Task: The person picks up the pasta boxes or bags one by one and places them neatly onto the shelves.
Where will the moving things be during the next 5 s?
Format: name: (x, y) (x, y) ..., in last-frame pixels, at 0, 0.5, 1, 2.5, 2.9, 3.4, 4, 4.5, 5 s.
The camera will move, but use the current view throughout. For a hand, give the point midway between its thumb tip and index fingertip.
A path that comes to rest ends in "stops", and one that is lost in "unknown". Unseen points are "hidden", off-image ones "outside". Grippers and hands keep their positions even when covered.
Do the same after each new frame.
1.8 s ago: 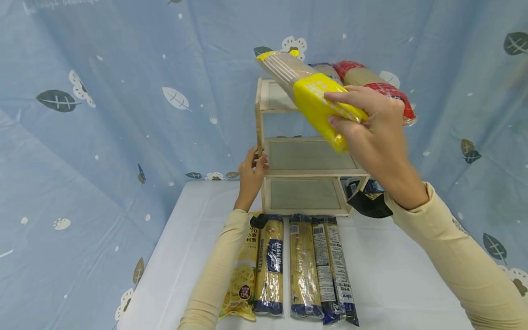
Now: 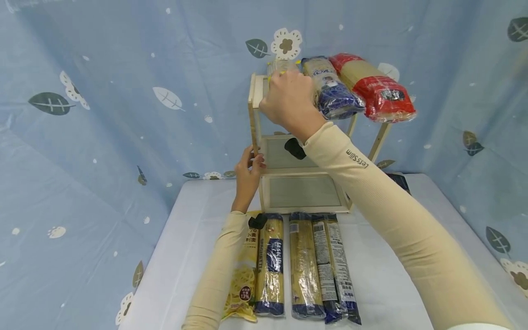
yellow and clear noodle bag: (282, 72) (283, 81) (285, 86) stops
tricolor pasta bag with dark label: (396, 182) (396, 182) (396, 182) (396, 182) (396, 182) (396, 182) (374, 188) (375, 188) (379, 199)
right hand: (276, 92) (269, 89) (273, 104) (353, 176) (369, 188) (379, 187) (375, 184) (375, 190) (374, 197)

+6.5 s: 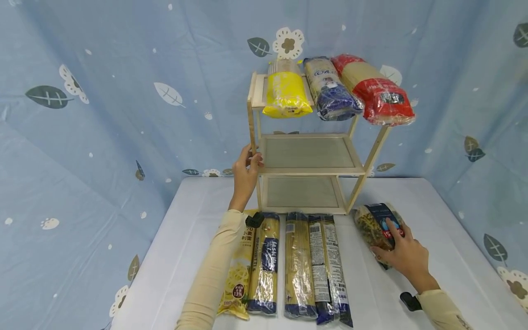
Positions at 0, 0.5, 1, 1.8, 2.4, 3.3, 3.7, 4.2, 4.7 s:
tricolor pasta bag with dark label: (381, 232) (380, 234) (385, 243) (375, 234) (355, 194) (327, 142) (327, 144) (329, 141) (331, 142)
right hand: (381, 237) (383, 238) (389, 245) (378, 235) (360, 196) (332, 137) (329, 138) stops

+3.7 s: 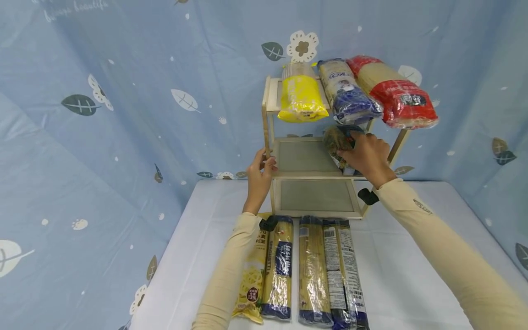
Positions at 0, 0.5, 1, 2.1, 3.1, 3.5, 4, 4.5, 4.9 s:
tricolor pasta bag with dark label: (342, 147) (344, 144) (347, 145) (354, 150) stops
right hand: (345, 140) (344, 141) (342, 141) (350, 189) (341, 268) (331, 298) (335, 295) (339, 294) (341, 292)

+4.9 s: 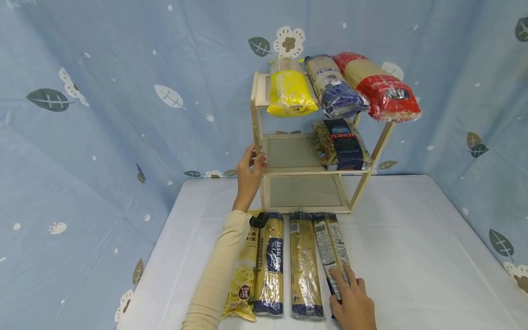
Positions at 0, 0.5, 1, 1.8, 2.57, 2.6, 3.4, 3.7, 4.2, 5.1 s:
spaghetti pack with white text panels: (334, 264) (336, 261) (343, 258) (345, 239) (331, 187) (329, 184) (297, 148) (294, 150) stops
right hand: (332, 285) (340, 281) (352, 274) (362, 268) (348, 210) (346, 206) (304, 155) (297, 156) (284, 156) (281, 158)

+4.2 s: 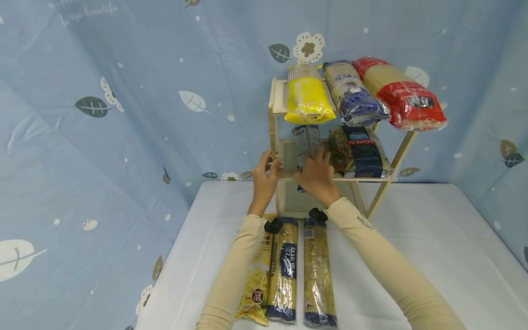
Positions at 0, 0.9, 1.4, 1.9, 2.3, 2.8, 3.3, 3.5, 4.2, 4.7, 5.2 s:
right hand: (301, 161) (298, 163) (298, 167) (307, 184) (314, 204) (314, 235) (308, 256) (302, 266) (304, 281) (310, 282) (321, 283)

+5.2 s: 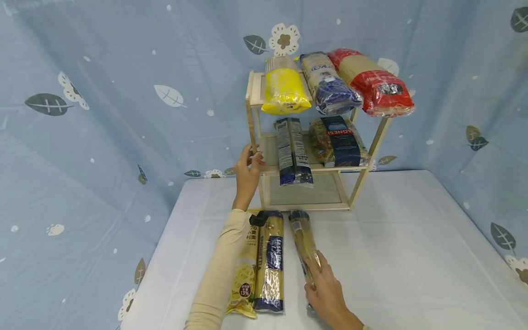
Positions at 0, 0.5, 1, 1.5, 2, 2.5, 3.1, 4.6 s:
clear spaghetti pack with blue ends: (309, 258) (317, 250) (331, 229) (336, 214) (337, 198) (333, 190) (334, 191) (337, 194)
left hand: (258, 147) (258, 147) (258, 147) (258, 147) (258, 147) (256, 147) (257, 147) (263, 203)
right hand: (306, 273) (319, 265) (334, 243) (338, 227) (336, 204) (332, 196) (329, 199) (374, 139)

